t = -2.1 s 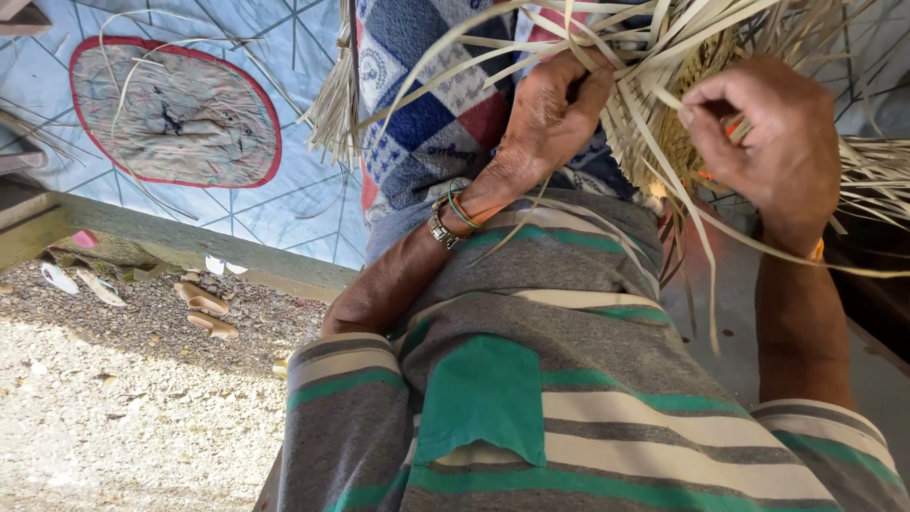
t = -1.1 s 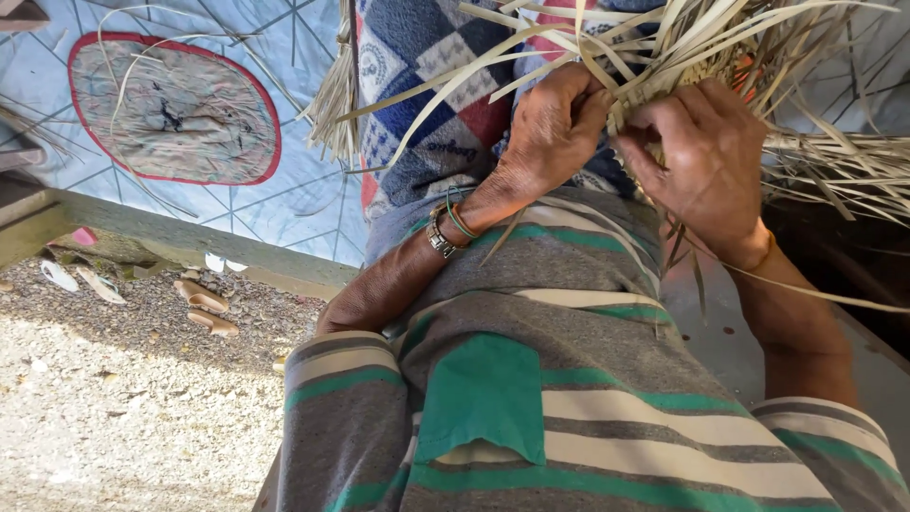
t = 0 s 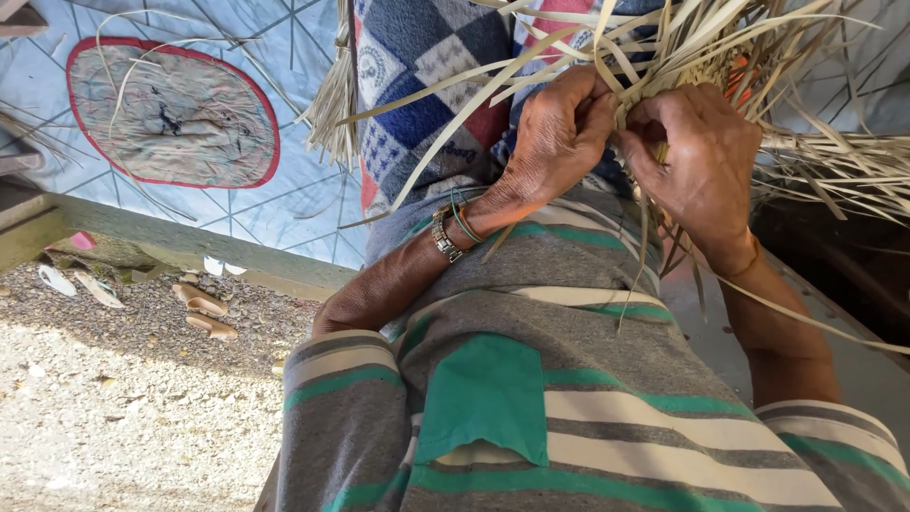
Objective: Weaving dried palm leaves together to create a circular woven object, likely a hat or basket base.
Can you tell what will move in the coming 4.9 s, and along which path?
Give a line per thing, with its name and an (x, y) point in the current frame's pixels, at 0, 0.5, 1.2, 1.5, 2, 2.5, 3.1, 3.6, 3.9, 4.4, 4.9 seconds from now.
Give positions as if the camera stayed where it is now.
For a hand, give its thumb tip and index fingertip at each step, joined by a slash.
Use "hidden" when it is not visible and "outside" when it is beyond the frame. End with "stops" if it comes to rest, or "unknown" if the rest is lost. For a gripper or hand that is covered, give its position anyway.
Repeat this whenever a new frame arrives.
partly woven palm leaf basket: (680, 85) (678, 86) (679, 94) (704, 83) (710, 78) (709, 84) (705, 86) (703, 87) (704, 89) (693, 73) (678, 64)
left hand: (607, 107)/(600, 114) (609, 100)/(597, 110) (622, 106)/(611, 107) (621, 115)/(613, 110) (620, 117)/(615, 109) (621, 112)/(618, 115) (626, 105)/(619, 114) (626, 104)/(618, 116) (632, 105)/(619, 117) (582, 63)/(583, 78) (588, 93)/(593, 74)
right hand: (625, 131)/(645, 122) (639, 115)/(653, 110) (657, 86)/(664, 80) (646, 107)/(653, 99) (651, 109)/(654, 99) (665, 127)/(666, 110) (655, 127)/(660, 118) (648, 133)/(656, 125) (647, 137)/(655, 128) (622, 119)/(622, 115) (597, 118)/(595, 116)

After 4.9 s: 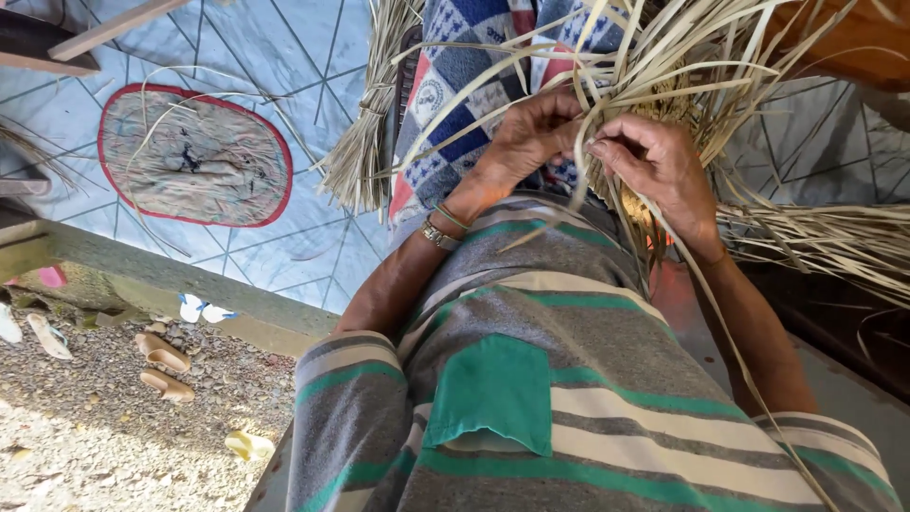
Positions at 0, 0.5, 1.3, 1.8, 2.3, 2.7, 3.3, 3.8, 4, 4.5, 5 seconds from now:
partly woven palm leaf basket: (654, 114) (648, 117) (645, 127) (648, 126) (649, 131) (646, 132) (646, 133) (654, 128) (661, 129) stops
left hand: (584, 133)/(587, 120) (598, 130)/(600, 124) (595, 130)/(595, 124) (587, 131)/(586, 124) (594, 135)/(591, 130) (591, 132)/(587, 124) (599, 126)/(593, 124) (597, 115)/(601, 106) (603, 124)/(603, 94) (533, 202)/(563, 139) (598, 175)/(619, 108)
right hand: (592, 152)/(590, 151) (639, 101)/(645, 98) (604, 121)/(618, 113) (603, 132)/(604, 91) (610, 125)/(614, 105) (616, 150)/(623, 133) (613, 122)/(621, 118) (609, 143)/(619, 131) (612, 145)/(623, 136) (614, 148)/(621, 138) (607, 150)/(617, 138)

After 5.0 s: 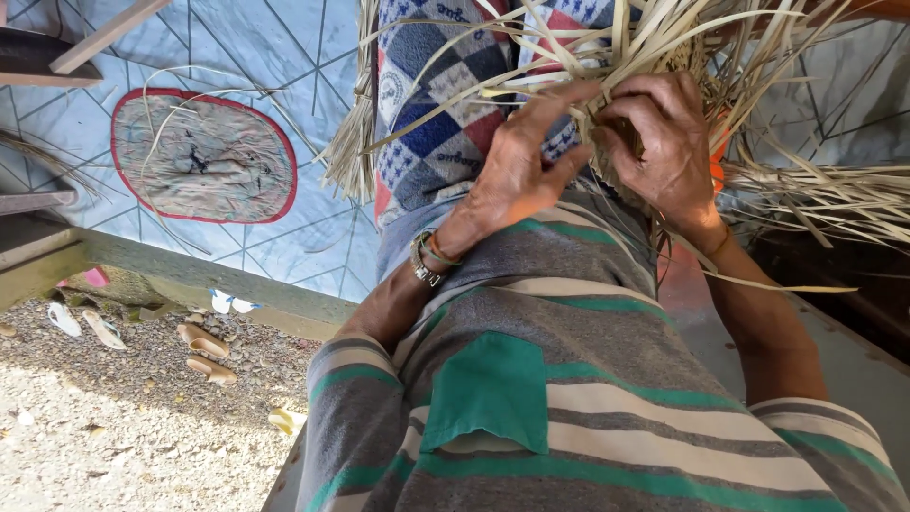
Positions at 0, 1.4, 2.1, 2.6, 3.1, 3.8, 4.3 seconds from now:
left hand: (583, 159)/(598, 86) (586, 94)/(600, 101) (593, 107)/(597, 95) (600, 99)/(601, 105) (600, 101)/(595, 106) (592, 85)/(586, 77) (585, 91)/(592, 83)
right hand: (593, 130)/(603, 117) (603, 118)/(611, 113) (616, 87)/(620, 83) (617, 98)/(626, 116) (632, 122)/(629, 125) (623, 96)/(619, 77) (619, 92)/(614, 76)

